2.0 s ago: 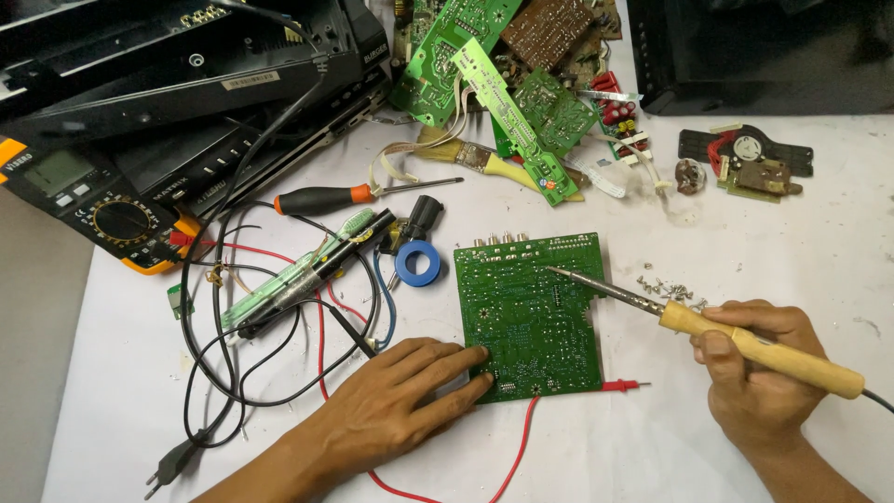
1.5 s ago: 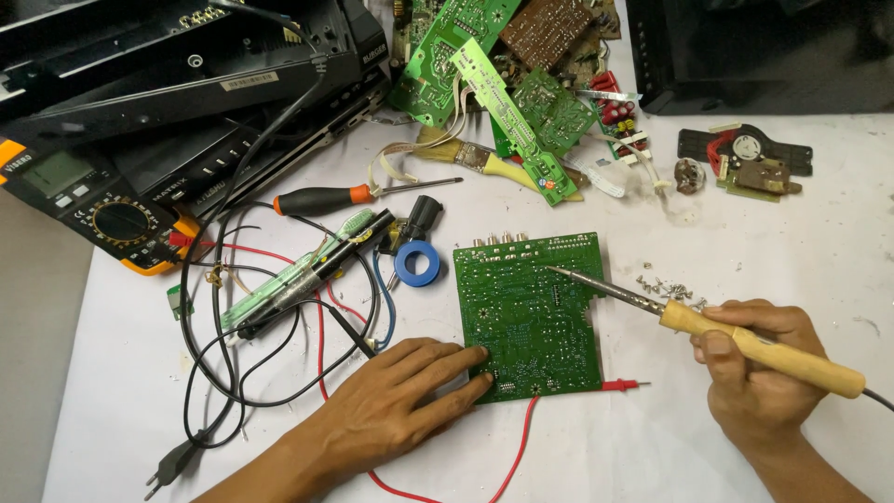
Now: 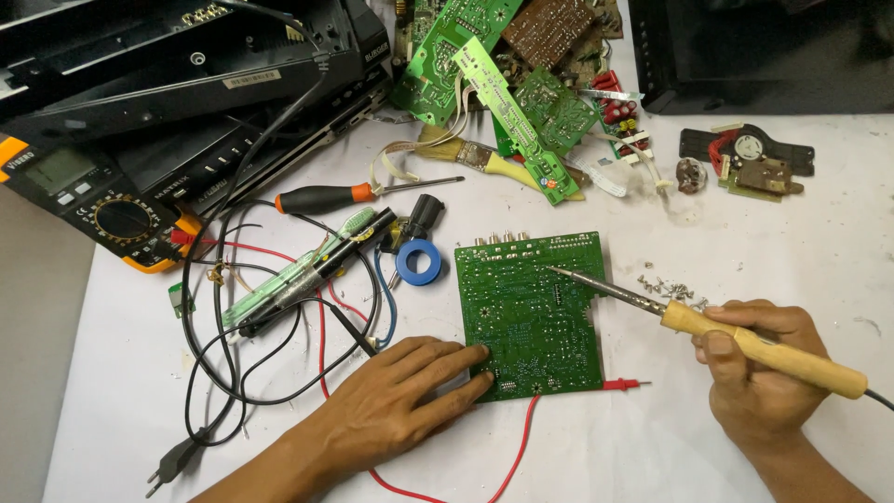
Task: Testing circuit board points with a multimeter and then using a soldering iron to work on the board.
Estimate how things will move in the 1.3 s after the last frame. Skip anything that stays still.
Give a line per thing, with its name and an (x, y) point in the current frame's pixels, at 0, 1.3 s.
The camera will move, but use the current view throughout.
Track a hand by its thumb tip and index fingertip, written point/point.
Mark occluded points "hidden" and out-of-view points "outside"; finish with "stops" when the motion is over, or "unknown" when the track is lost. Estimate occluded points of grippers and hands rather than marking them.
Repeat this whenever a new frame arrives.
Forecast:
right hand: (717, 323)/(728, 318) (735, 325)/(739, 312)

